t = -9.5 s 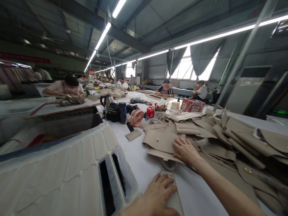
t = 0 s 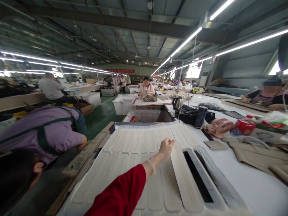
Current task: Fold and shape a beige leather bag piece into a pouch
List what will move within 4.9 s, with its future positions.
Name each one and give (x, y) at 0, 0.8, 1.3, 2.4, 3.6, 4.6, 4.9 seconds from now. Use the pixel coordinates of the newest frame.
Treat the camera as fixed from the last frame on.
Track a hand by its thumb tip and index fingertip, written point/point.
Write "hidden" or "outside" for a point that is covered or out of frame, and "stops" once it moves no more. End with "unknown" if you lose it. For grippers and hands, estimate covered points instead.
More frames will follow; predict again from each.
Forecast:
cream rounded insert panel: (184, 177) outside hidden hidden hidden hidden hidden
left hand: (174, 141)/(173, 143) outside unknown

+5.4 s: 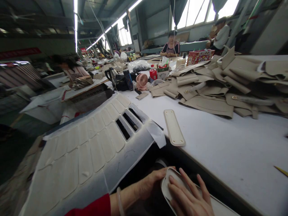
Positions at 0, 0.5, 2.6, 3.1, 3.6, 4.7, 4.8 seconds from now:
beige leather bag body: (184, 197) (187, 196) outside outside outside outside outside
cream rounded insert panel: (184, 194) (184, 195) outside outside outside outside outside
left hand: (167, 172)/(176, 170) (169, 175)/(176, 170) outside outside outside outside outside
right hand: (174, 196)/(168, 186) (176, 195)/(172, 180) unknown

